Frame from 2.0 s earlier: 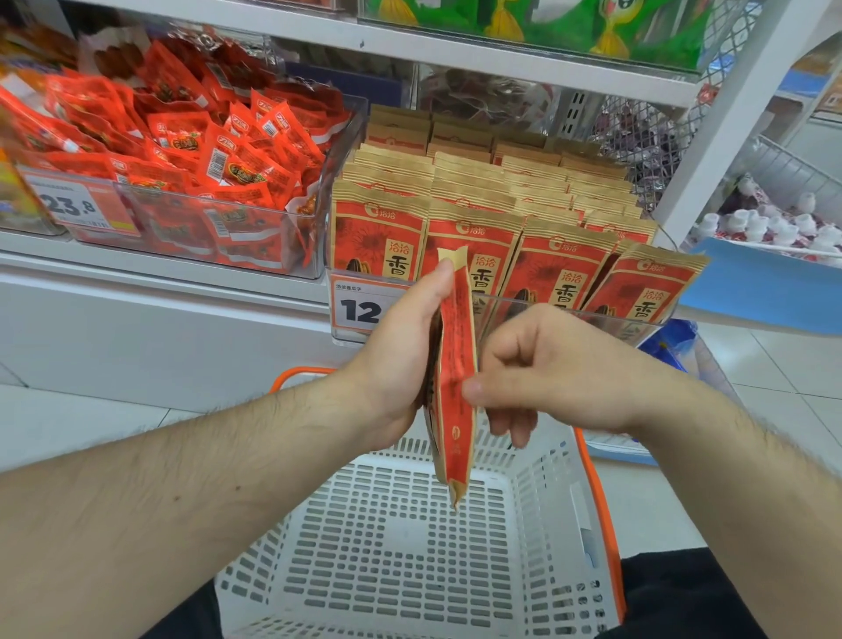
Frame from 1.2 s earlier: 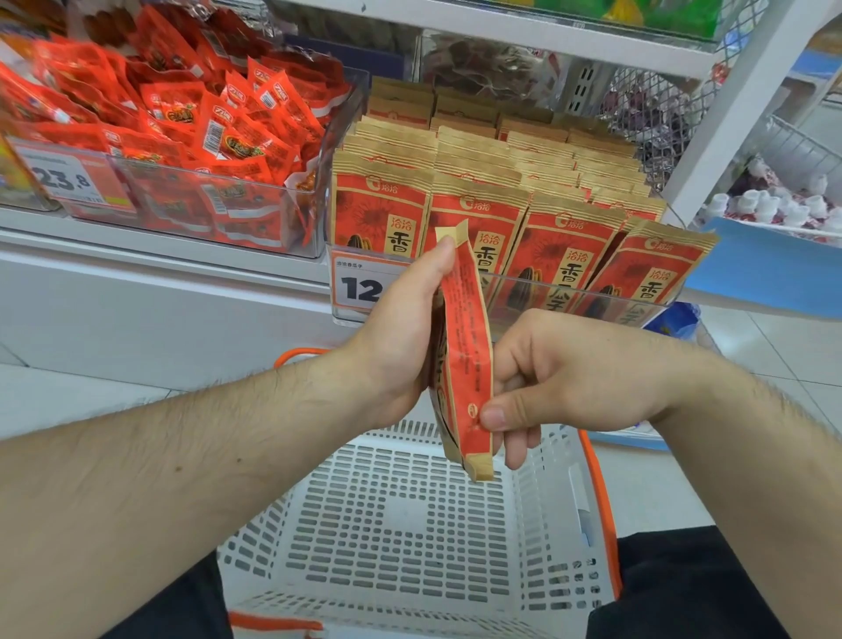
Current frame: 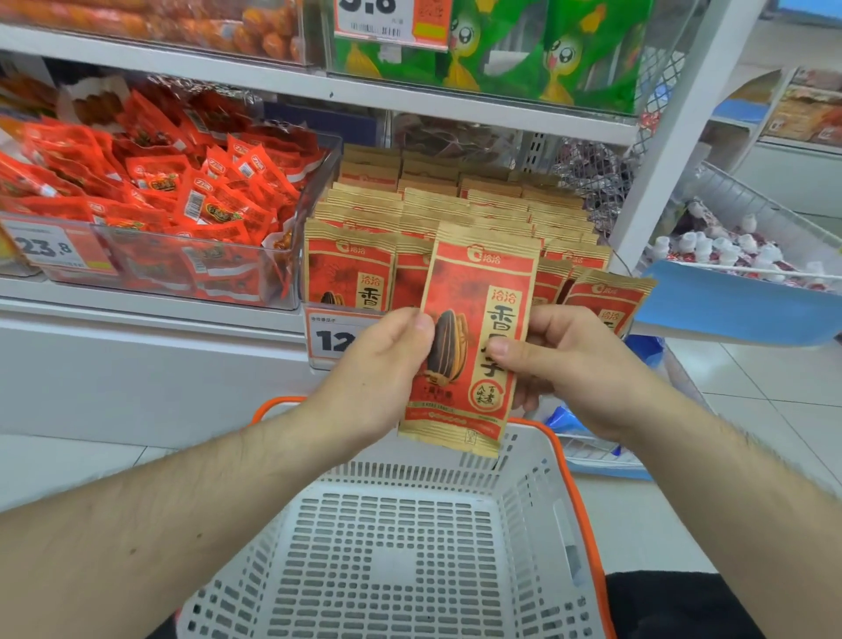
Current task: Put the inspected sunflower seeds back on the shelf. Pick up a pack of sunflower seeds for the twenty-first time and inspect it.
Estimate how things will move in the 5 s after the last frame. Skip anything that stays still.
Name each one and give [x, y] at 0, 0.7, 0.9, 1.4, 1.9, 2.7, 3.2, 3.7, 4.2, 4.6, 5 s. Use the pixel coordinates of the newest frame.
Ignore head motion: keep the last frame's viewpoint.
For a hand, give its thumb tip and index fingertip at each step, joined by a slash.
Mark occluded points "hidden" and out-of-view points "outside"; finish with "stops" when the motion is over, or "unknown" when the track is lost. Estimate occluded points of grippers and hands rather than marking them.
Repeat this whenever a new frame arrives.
red and gold sunflower seed pack: [471, 340] [608, 217] [643, 194] [644, 179] [585, 152] [499, 190] [487, 200] [482, 204] [482, 206] [474, 199] [484, 193]
left hand: [423, 316]/[455, 331] [520, 193]/[523, 222] [492, 173]/[496, 171] [511, 204]/[489, 180] [525, 235]/[500, 193] [524, 258]/[504, 223] stops
right hand: [477, 352]/[475, 348] [649, 227]/[623, 226] [661, 210]/[651, 202] [671, 180]/[661, 174] [611, 156]/[600, 161] [516, 179]/[523, 183] [510, 174]/[505, 183] [516, 172]/[508, 179] [519, 179]/[510, 192] [505, 183]/[502, 188] [475, 191]/[481, 222]

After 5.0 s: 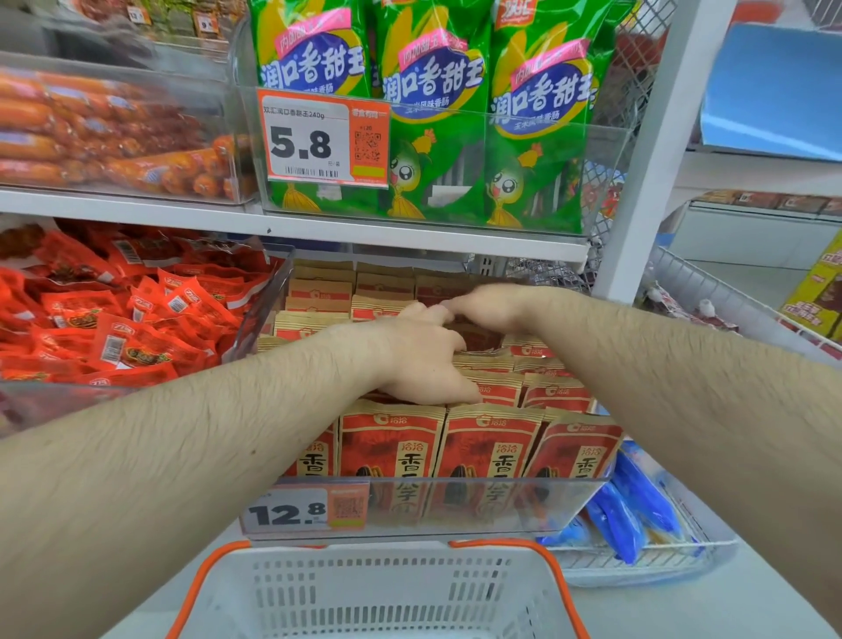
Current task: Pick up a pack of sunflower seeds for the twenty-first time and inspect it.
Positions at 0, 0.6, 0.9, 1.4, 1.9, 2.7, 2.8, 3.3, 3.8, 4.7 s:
red and gold sunflower seed pack: [474, 335] [461, 326] [537, 272] [543, 307] [496, 450] [455, 615] [456, 612] [444, 605] [430, 604] [421, 590]
left hand: [483, 390]/[464, 344] [497, 441]/[465, 348] [488, 430]/[467, 339] [498, 350]/[484, 340] [500, 361]/[518, 399] [416, 471]/[466, 482] [414, 470]/[463, 483] [403, 465]/[449, 489] [384, 466]/[426, 491] [363, 463]/[415, 490]
right hand: [433, 305]/[443, 332] [494, 291]/[479, 295] [625, 263]/[603, 267] [630, 303]/[607, 295] [568, 366]/[560, 363] [500, 470]/[496, 531] [494, 483]/[489, 542] [477, 529]/[476, 601] [458, 568]/outside outside

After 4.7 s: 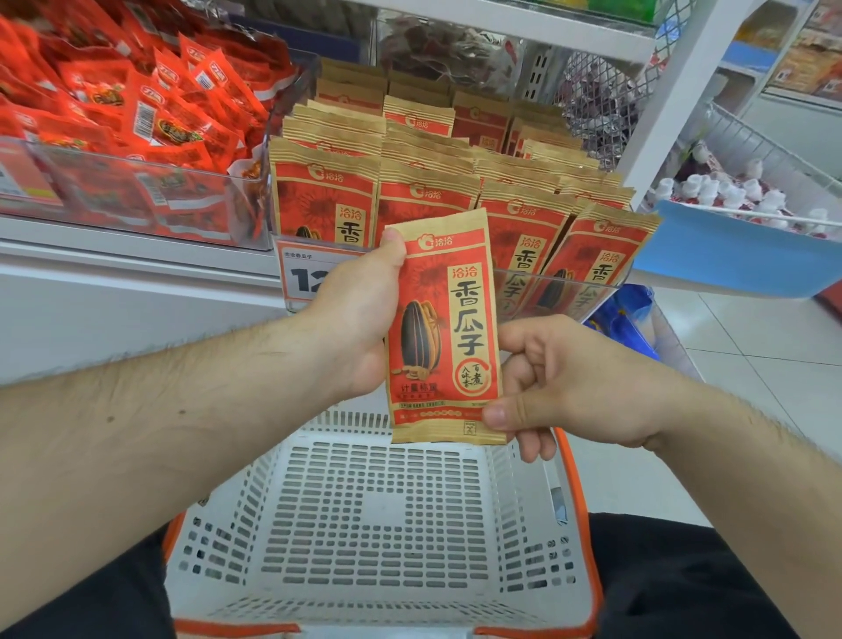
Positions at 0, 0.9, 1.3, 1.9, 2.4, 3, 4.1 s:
red and gold sunflower seed pack: [445, 328] [467, 380] [469, 386] [457, 359] [451, 352] [441, 340] [463, 354]
left hand: [398, 228]/[443, 262] [519, 296]/[497, 346] [487, 284]/[511, 370] [458, 260]/[490, 324] [449, 253]/[473, 297] [428, 245]/[470, 279] [438, 248]/[491, 278]
right hand: [475, 417]/[457, 388] [493, 304]/[485, 339] [493, 306]/[480, 337] [465, 394]/[486, 409] [462, 427]/[467, 436] [469, 399]/[486, 398] [512, 273]/[482, 340]

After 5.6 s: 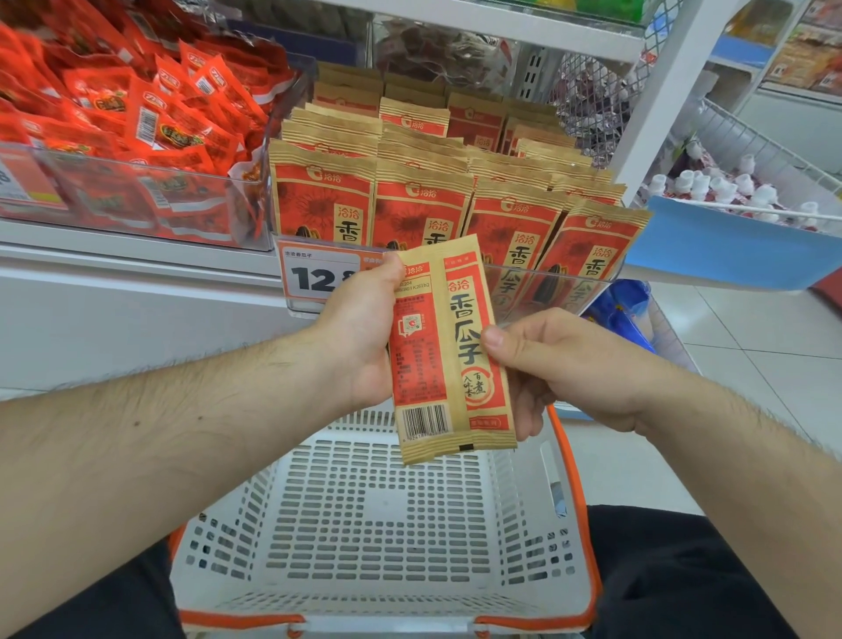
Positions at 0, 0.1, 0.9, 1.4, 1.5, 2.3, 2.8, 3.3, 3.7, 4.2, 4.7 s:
red and gold sunflower seed pack: [447, 349] [446, 347] [447, 356] [439, 359] [439, 362] [438, 365] [453, 378] [457, 380] [449, 363] [437, 349] [435, 344]
left hand: [394, 255]/[442, 285] [393, 256]/[444, 287] [420, 278]/[458, 297] [468, 279]/[478, 300] [469, 281]/[472, 322] [470, 280]/[467, 304] [479, 308]/[512, 353] [469, 301]/[491, 336] [447, 282]/[448, 314] [423, 265]/[434, 297] [418, 263]/[439, 295]
right hand: [471, 336]/[471, 394] [469, 352]/[467, 393] [466, 406]/[443, 363] [440, 408]/[434, 384] [452, 368]/[443, 377] [447, 399]/[424, 320] [470, 317]/[452, 339] [468, 327]/[478, 349] [458, 373]/[488, 390] [461, 421]/[474, 426] [461, 438]/[469, 431]

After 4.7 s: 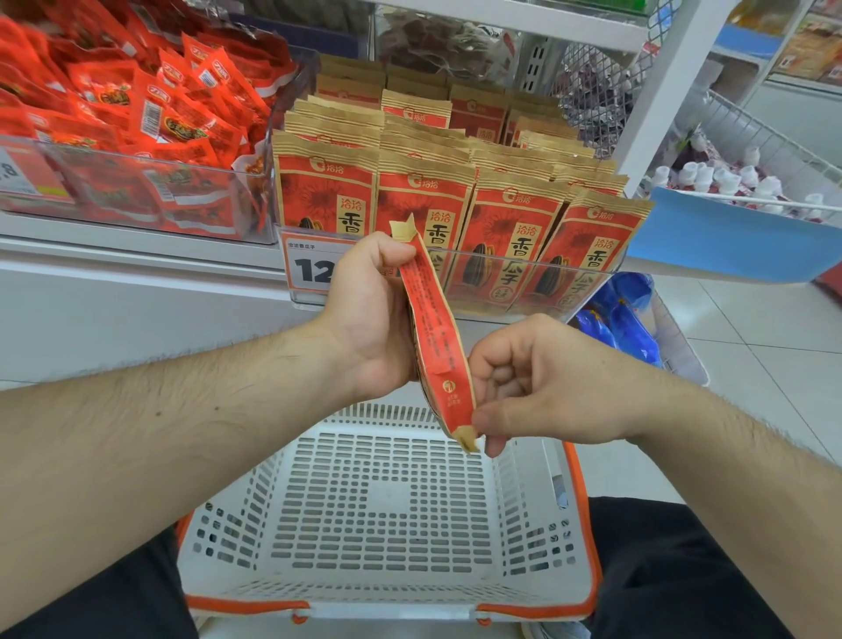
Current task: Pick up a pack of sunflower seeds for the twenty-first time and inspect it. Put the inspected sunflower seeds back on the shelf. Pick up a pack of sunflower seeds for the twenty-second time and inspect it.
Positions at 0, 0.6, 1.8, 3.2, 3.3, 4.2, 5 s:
red and gold sunflower seed pack: [437, 333] [439, 325] [494, 279] [517, 84] [503, 102] [479, 121] hidden
left hand: [420, 253]/[441, 285] [406, 224]/[465, 246] [476, 262]/[474, 271] [519, 177]/[505, 149] [517, 178]/[504, 154] [513, 175]/[483, 176] [525, 116]/[513, 122]
right hand: [462, 426]/[470, 419] [435, 378]/[440, 358] [525, 262]/[509, 291] [545, 73]/[539, 86] [527, 94]/[525, 110] [488, 129]/[492, 144] [511, 75]/[517, 122]

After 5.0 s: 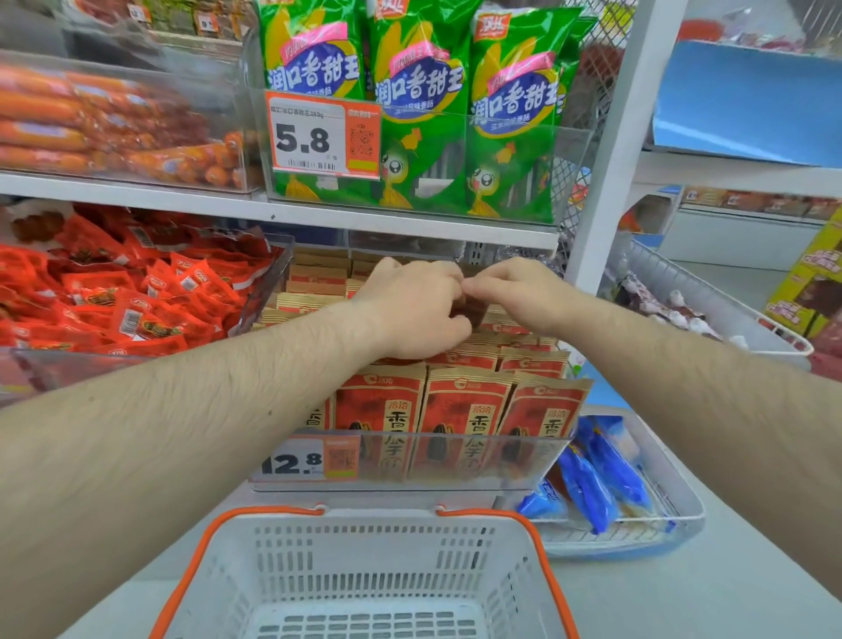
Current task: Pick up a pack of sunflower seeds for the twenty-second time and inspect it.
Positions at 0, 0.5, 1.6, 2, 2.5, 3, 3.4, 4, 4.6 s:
red and gold sunflower seed pack: [468, 310] [467, 229] [417, 503] [416, 493] [408, 485] [401, 490] [402, 490] [406, 513] [430, 560]
left hand: [467, 310]/[459, 308] [444, 136]/[463, 95] [390, 395]/[434, 410] [382, 391]/[422, 404] [375, 383]/[412, 402] [361, 389]/[398, 403] [352, 393]/[392, 413] [384, 435]/[412, 452] [447, 465]/[478, 493]
right hand: [450, 281]/[463, 309] [476, 217]/[486, 250] [453, 390]/[438, 450] [443, 416]/[438, 479] [432, 464]/[424, 530] [432, 521]/[415, 535] [432, 571]/[407, 519] [406, 513]/[422, 549] [431, 476]/[427, 504]

